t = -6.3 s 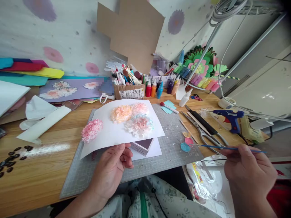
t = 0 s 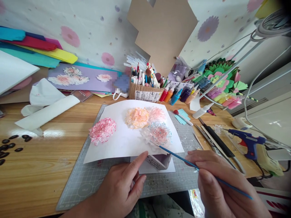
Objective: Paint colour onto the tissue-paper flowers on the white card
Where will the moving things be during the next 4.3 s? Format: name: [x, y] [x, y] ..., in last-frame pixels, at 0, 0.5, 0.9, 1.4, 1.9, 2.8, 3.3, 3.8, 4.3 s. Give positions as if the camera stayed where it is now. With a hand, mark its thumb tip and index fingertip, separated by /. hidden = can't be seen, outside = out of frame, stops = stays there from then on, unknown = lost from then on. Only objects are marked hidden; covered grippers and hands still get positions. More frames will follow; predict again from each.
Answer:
thin blue paintbrush: [200, 169] [208, 171] [202, 172] [202, 171] [208, 173] [209, 171] [210, 170] [216, 167] [208, 168]

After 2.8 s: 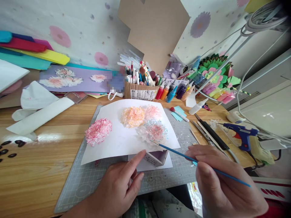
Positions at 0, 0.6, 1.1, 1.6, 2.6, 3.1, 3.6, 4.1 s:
thin blue paintbrush: [202, 165] [202, 164] [208, 160] [201, 162] [202, 155] [268, 178] [242, 177] [266, 180]
left hand: [138, 170]/[147, 152] [138, 170]/[147, 153] [138, 170]/[147, 153] [138, 170]/[148, 153] [139, 168]/[147, 153] [140, 165]/[142, 149] [142, 166]/[141, 147] [151, 170]/[158, 160]

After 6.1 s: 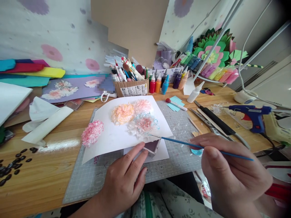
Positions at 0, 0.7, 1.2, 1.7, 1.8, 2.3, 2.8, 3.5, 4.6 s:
thin blue paintbrush: [200, 147] [199, 143] [227, 144] [240, 158] [237, 157] [253, 159] [200, 165] [197, 168] [208, 162]
left hand: [141, 165]/[147, 153] [140, 164]/[146, 151] [140, 163]/[145, 152] [139, 158]/[145, 150] [139, 158]/[146, 150] [140, 161]/[147, 152] [141, 162]/[147, 151] [141, 163]/[147, 152] [139, 162]/[146, 151]
right hand: [202, 148]/[201, 144] [200, 145]/[200, 142] [229, 143]/[236, 144] [239, 154]/[238, 156] [237, 156]/[236, 157] [253, 158]/[262, 157] [197, 169]/[198, 167] [196, 168]/[196, 169] [203, 162]/[207, 163]

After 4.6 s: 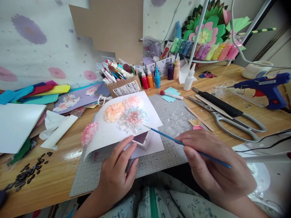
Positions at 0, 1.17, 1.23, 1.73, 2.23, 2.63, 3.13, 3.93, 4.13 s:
thin blue paintbrush: [186, 146] hidden hidden hidden hidden [243, 142] [260, 139] [189, 142] [187, 136]

